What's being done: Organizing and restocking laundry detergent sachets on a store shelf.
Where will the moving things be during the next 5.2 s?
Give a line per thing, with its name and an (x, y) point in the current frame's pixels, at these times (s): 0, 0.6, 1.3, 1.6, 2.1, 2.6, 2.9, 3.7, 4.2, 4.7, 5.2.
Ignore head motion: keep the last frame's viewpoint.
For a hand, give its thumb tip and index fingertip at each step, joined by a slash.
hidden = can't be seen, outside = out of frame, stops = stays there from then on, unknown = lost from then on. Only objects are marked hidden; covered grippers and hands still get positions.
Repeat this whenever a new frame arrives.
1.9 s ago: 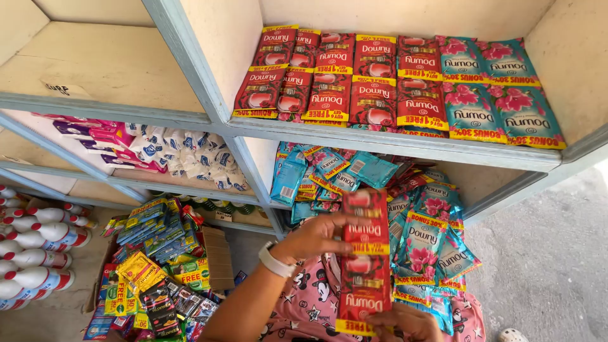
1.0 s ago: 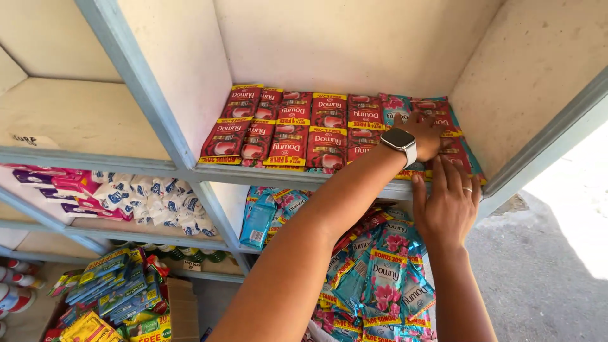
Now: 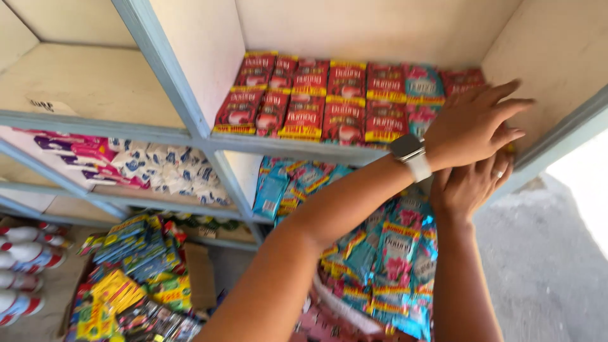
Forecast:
red Downy sachet pair: (465, 84) (432, 113) stops
red Downy sachet strip: hidden (348, 207) (345, 245) (326, 251) (308, 255) (289, 261) (316, 281) (316, 289) (315, 288) (312, 287) (316, 296)
left hand: (519, 137)/(533, 103) (340, 234)/(340, 229) (354, 293)/(350, 289) (313, 291)/(313, 293) (286, 280)/(293, 266) (318, 302)/(333, 286) (320, 341)/(315, 333) outside outside outside outside
right hand: (445, 152)/(469, 138) (371, 295)/(374, 283) (375, 281)/(378, 268) (339, 295)/(360, 257) (338, 283)/(347, 282) (335, 331)/(336, 289) outside outside outside outside outside

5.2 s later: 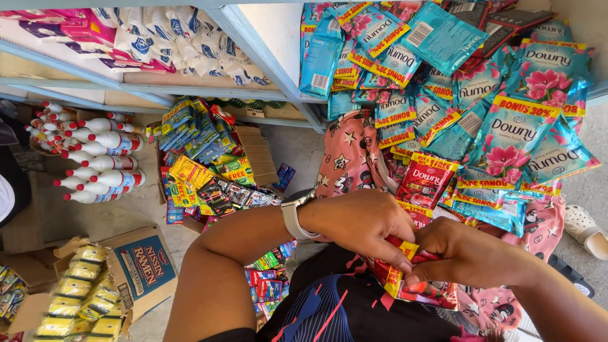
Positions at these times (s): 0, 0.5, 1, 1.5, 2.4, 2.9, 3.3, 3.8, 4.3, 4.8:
red Downy sachet pair: hidden hidden hidden (469, 242) (417, 119) outside outside outside outside hidden
red Downy sachet strip: (416, 223) (418, 223) (423, 222) (379, 191) (496, 226) (496, 226) (496, 226) (496, 226) (386, 177) (367, 203)
left hand: (404, 275)/(387, 249) (407, 271)/(393, 249) (401, 279)/(388, 247) (394, 222)/(391, 215) (429, 79)/(448, 75) outside outside outside (433, 164)/(444, 141) (369, 176)/(375, 170)
right hand: (408, 285)/(430, 275) (412, 273)/(434, 263) (417, 273)/(434, 263) (478, 222)/(466, 220) (433, 150)/(465, 132) outside outside outside (408, 197)/(419, 171) (391, 195)/(396, 191)

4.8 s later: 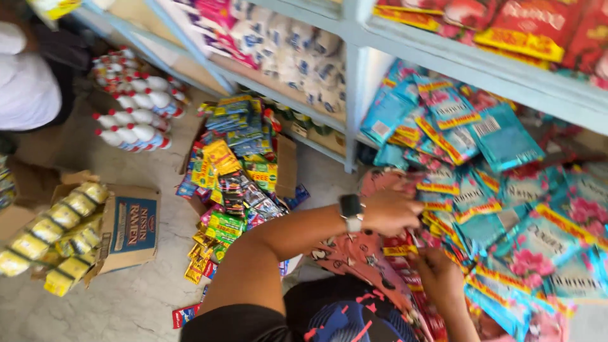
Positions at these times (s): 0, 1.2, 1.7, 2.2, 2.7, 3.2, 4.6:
red Downy sachet strip: (404, 255) (429, 331) (422, 338) (428, 315) (453, 323) (481, 274) (450, 329)
left hand: (401, 232)/(408, 228) outside/(403, 321) outside/(403, 319) (442, 319)/(424, 295) (450, 311)/(444, 295) (447, 239)/(429, 236) (462, 305)/(453, 295)
right hand: (414, 257)/(419, 255) outside/(429, 341) (422, 341)/(428, 337) (447, 321)/(447, 319) (453, 315)/(460, 311) (511, 285)/(509, 283) (454, 318)/(460, 324)

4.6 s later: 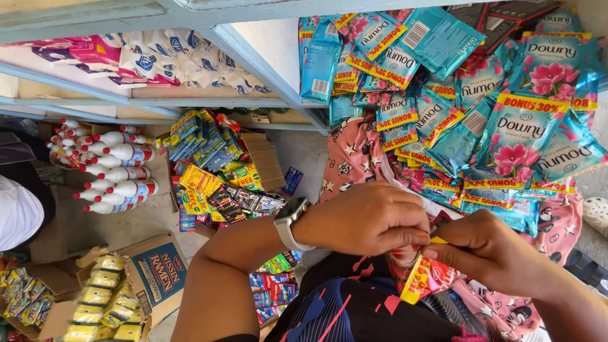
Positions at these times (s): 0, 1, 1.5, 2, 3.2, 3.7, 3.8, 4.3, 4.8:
red Downy sachet strip: (420, 271) (437, 203) (448, 228) (562, 174) (470, 85) (470, 85) (470, 85) (470, 85) (423, 109)
red Downy sachet pair: hidden hidden hidden (394, 135) outside outside outside outside outside
left hand: (422, 244)/(415, 236) (434, 200)/(431, 181) (422, 243)/(408, 212) (452, 104)/(433, 112) outside outside outside outside (390, 140)/(389, 118)
right hand: (430, 253)/(439, 255) (451, 199)/(443, 198) (428, 241)/(443, 229) (595, 134)/(564, 139) outside outside outside outside (426, 171)/(425, 162)

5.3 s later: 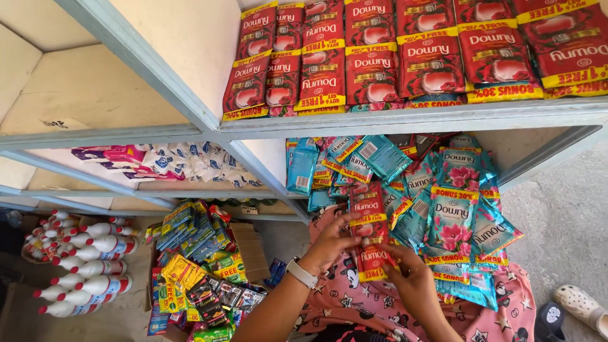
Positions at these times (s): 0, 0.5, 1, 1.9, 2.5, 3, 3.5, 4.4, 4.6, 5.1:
red Downy sachet strip: (369, 228) (350, 195) (366, 42) (358, 42) (358, 42) (358, 42) (358, 42) hidden hidden hidden
teal Downy sachet strip: hidden hidden hidden (407, 190) (348, 200) (364, 278) (367, 310) (376, 340) outside outside
left hand: (359, 240)/(361, 217) (332, 221)/(331, 185) (360, 33)/outside (386, 203)/(396, 196) (365, 239)/(371, 225) (360, 285)/(367, 278) (349, 297)/(353, 288) (366, 319)/(363, 312) outside/(359, 337) (369, 336)/(365, 324)
right hand: (385, 266)/(383, 247) (381, 254)/(377, 234) (379, 81)/(384, 61) (417, 174)/(412, 176) (389, 211)/(357, 217) (374, 271)/(364, 254) (383, 314)/(373, 290) (373, 326)/(394, 323) outside (379, 340)/(403, 337)

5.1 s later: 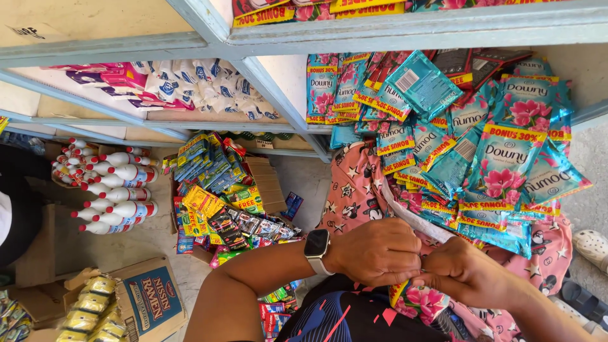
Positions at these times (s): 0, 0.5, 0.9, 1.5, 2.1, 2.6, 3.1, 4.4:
teal Downy sachet strip: (418, 296) (419, 296) (419, 290) (454, 192) (400, 245) (431, 242) (432, 244) (429, 253)
left hand: (413, 281)/(408, 268) (418, 277)/(415, 264) (418, 268)/(415, 257) (379, 185)/(381, 190) (428, 227)/(425, 224) (439, 218)/(431, 215) (441, 232)/(430, 219) (416, 262)/(405, 232)
right hand: (418, 283)/(444, 281) (419, 279)/(443, 280) (418, 272)/(445, 272) (468, 194)/(468, 207) (430, 247)/(432, 235) (443, 223)/(447, 222) (446, 228)/(455, 232) (427, 251)/(432, 249)

